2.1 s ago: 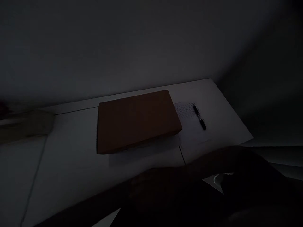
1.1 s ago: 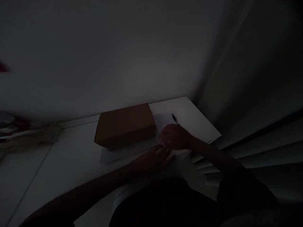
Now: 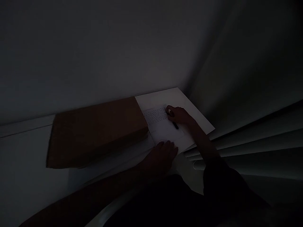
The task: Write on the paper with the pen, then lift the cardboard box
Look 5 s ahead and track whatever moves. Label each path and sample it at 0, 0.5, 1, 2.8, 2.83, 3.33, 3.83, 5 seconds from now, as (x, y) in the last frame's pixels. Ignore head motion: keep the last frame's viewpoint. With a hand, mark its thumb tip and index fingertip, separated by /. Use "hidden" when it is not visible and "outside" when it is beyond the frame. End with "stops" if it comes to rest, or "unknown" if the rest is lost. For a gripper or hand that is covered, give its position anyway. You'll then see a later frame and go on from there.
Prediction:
black pen: (173, 119) (170, 115) (183, 110) (180, 108) (180, 108) (180, 108) (183, 107) (171, 118)
right hand: (169, 117)/(167, 113) (171, 112)/(166, 110) (170, 104)/(170, 109) (167, 110)/(171, 115) (167, 110)/(171, 115) (167, 110)/(171, 115) (169, 103)/(173, 108) (171, 110)/(166, 109)

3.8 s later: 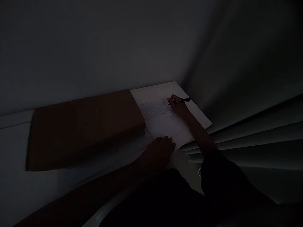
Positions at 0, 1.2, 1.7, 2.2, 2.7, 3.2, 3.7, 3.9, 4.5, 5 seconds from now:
black pen: (181, 102) (169, 113) stops
brown cardboard box: (86, 131) (86, 131) (86, 131) (86, 131) (86, 131) (86, 132) (44, 145) outside hidden hidden
left hand: (170, 153)/(172, 146) (170, 155)/(173, 144) (137, 170)/(146, 156) outside (0, 200)/(6, 185) (34, 180)/(45, 151) (26, 188)/outside outside unknown
right hand: (167, 98)/(171, 103) (169, 105)/(163, 104) (166, 101)/(164, 101) (170, 96)/(166, 100) (148, 110)/(138, 106) (145, 114)/(140, 108) (121, 116)/(121, 107) (84, 123)/(95, 111) outside outside

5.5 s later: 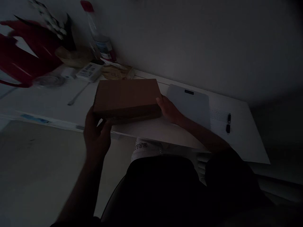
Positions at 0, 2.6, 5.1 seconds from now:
brown cardboard box: (127, 100) (141, 83) (201, 102)
left hand: (113, 122)/(99, 103) (115, 101)/(107, 93) (177, 104)/(171, 95)
right hand: (156, 96)/(151, 95) (184, 98)/(179, 83) (222, 119)/(218, 107)

